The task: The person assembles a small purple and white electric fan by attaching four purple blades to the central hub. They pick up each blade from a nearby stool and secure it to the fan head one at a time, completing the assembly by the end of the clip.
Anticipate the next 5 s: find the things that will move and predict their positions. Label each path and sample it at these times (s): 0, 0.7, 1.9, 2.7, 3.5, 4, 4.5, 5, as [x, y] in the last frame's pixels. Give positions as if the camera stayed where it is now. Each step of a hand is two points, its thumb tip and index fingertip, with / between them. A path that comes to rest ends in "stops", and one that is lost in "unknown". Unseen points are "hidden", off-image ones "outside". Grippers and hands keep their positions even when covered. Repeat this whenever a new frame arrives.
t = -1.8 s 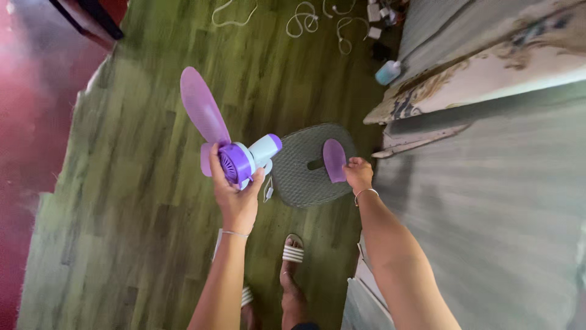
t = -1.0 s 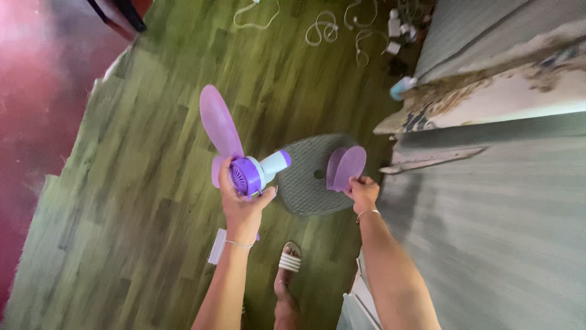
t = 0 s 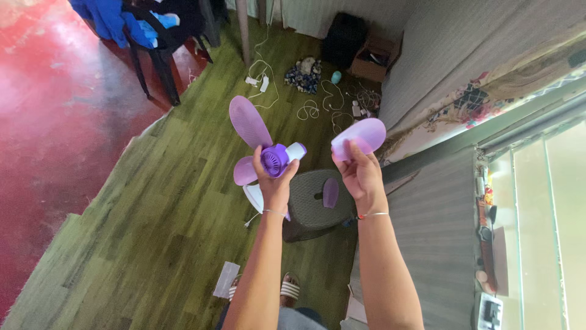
purple and white electric fan: [276, 159] [265, 145] [259, 149] [266, 127] [289, 128] [286, 137] [278, 124] [286, 131]
purple fan blade: [359, 138] [316, 88] [299, 90] [284, 55] [287, 53] [271, 59] [240, 64] [254, 77]
left hand: [295, 162]/[263, 146] [270, 144]/[253, 125] [269, 145]/[247, 127] [245, 134]/[246, 112] [282, 164]/[276, 108] [293, 159]/[295, 104] [292, 143]/[279, 100] [298, 149]/[292, 107]
right hand: [354, 144]/[351, 138] [300, 105]/[300, 102] [280, 110]/[281, 112] [266, 146]/[280, 131] [277, 142]/[293, 126] [281, 152]/[288, 127] [310, 158]/[312, 143] [318, 158]/[316, 152]

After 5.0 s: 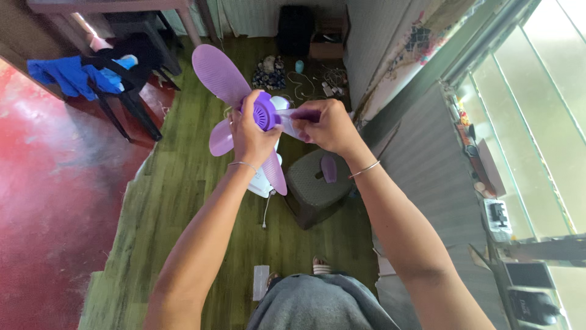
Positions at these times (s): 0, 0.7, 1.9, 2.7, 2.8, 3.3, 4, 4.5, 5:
purple and white electric fan: [264, 114] [266, 132] [267, 169] [267, 162] [265, 158] [267, 151] [258, 138] [256, 141] [256, 145]
purple fan blade: [221, 75] [226, 98] [238, 149] [231, 144] [228, 139] [221, 128] [201, 113] [198, 115] [197, 124]
purple fan blade: [329, 169] [329, 169] [324, 182] [321, 149] [321, 140] [326, 99] [266, 75] [259, 81] [255, 86]
left hand: [279, 127]/[261, 90] [275, 145]/[264, 114] [273, 178]/[267, 158] [275, 170]/[264, 149] [275, 167]/[262, 146] [278, 161]/[260, 137] [274, 149]/[248, 121] [271, 149]/[242, 123] [271, 150]/[241, 128]
right hand: [297, 123]/[293, 120] [354, 122]/[352, 128] [327, 186]/[333, 185] [325, 154]/[325, 155] [325, 149]/[325, 150] [323, 114]/[324, 108] [271, 100]/[270, 92] [265, 105]/[264, 97] [263, 116]/[262, 112]

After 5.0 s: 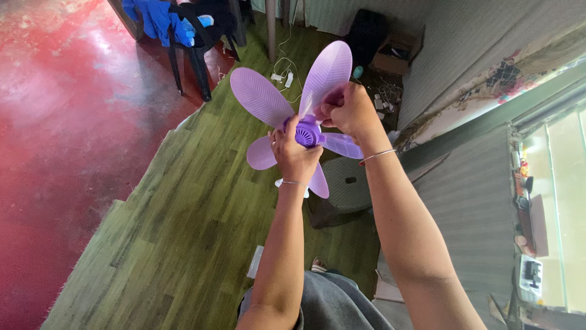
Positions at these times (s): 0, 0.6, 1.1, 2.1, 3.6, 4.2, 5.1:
purple and white electric fan: [306, 134] [299, 113] [306, 103] [344, 86] [344, 92] [358, 91] [364, 85]
purple fan blade: [260, 97] [251, 86] [253, 80] [281, 52] [350, 88] [403, 96] [423, 95]
purple fan blade: [326, 79] [306, 49] [307, 34] [363, 5] [381, 11] [405, 20] [437, 21]
left hand: [317, 143]/[299, 113] [315, 124]/[288, 94] [328, 113]/[288, 79] [310, 126]/[305, 101] [329, 113]/[325, 100] [336, 115]/[325, 80] [337, 110]/[330, 107]
right hand: [323, 109]/[323, 105] [397, 80]/[400, 78] [341, 99]/[332, 96] [381, 74]/[371, 79] [384, 85]/[373, 78] [363, 88]/[363, 84] [384, 78]/[383, 74]

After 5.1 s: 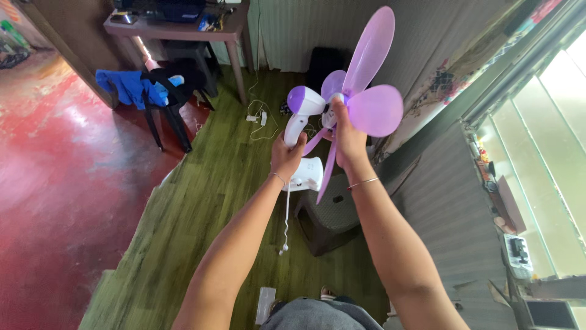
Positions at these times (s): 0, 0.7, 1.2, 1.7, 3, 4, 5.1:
purple and white electric fan: [325, 110] [319, 117] [320, 125] [323, 126] [320, 125] [308, 103] [352, 111]
purple fan blade: [375, 110] [339, 121] [316, 128] [301, 131] [296, 127] [246, 102] [325, 125]
purple fan blade: [370, 50] [347, 55] [331, 58] [319, 64] [322, 58] [286, 54] [323, 55]
left hand: [307, 136]/[301, 135] [303, 144]/[296, 140] [307, 153]/[299, 148] [310, 149]/[303, 134] [307, 145]/[300, 128] [320, 128]/[292, 107] [328, 156]/[327, 93]
right hand: [338, 102]/[338, 98] [322, 109]/[333, 102] [322, 126]/[338, 96] [313, 124]/[336, 98] [316, 135]/[342, 102] [340, 165]/[354, 159] [367, 161]/[366, 157]

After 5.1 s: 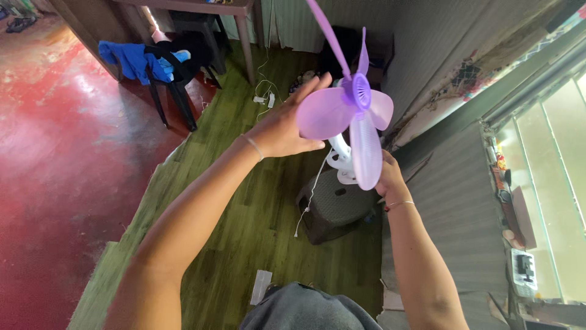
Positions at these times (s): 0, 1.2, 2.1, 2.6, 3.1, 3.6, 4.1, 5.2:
purple and white electric fan: [355, 99] [329, 113] [326, 154] [324, 166] [324, 161] [338, 158] [345, 151] [343, 140]
purple fan blade: [325, 113] hidden hidden hidden hidden [306, 175] [311, 149] [307, 96]
purple fan blade: [328, 34] hidden hidden hidden hidden [378, 126] [395, 117] [383, 87]
left hand: [324, 148]/[326, 79] [317, 128]/[315, 105] [312, 156]/[319, 138] [320, 170]/[322, 150] [318, 172]/[319, 136] [307, 176]/[313, 156] [319, 179]/[321, 152] [342, 133]/[332, 124]
right hand: [369, 153]/[368, 148] [382, 113]/[380, 101] [317, 169]/[330, 144] [321, 176]/[331, 151] [319, 169]/[337, 149] [339, 149]/[362, 148] [352, 135]/[370, 144] [351, 159]/[361, 132]

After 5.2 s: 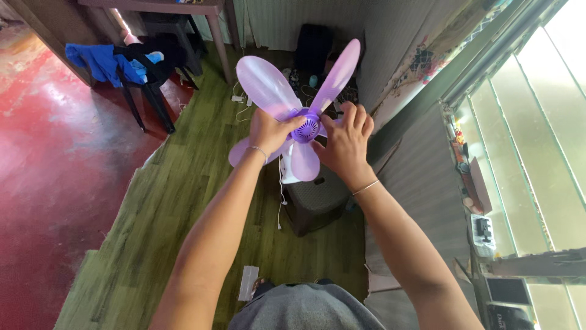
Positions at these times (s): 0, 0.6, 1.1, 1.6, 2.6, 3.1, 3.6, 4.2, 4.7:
purple and white electric fan: [306, 127] [306, 124] [307, 109] [298, 117] [286, 119] [293, 120] [292, 116] [256, 112] [251, 111]
purple fan blade: [268, 87] [293, 66] [312, 43] [293, 58] [282, 63] [301, 65] [311, 62] [253, 56] [270, 60]
purple fan blade: [337, 75] [355, 90] [361, 91] [347, 95] [344, 100] [354, 113] [355, 121] [396, 130] [376, 139]
left hand: [304, 120]/[294, 112] [308, 114]/[282, 83] [320, 129]/[274, 90] [321, 122]/[287, 100] [308, 123]/[278, 104] [311, 130]/[290, 103] [307, 129]/[293, 100] [278, 112]/[254, 97] [268, 120]/[248, 91]
right hand: [315, 144]/[321, 118] [321, 135]/[321, 129] [317, 127]/[322, 120] [314, 138]/[316, 135] [321, 124]/[313, 92] [311, 120]/[313, 112] [311, 117]/[314, 110] [352, 109]/[358, 103] [370, 104]/[383, 99]

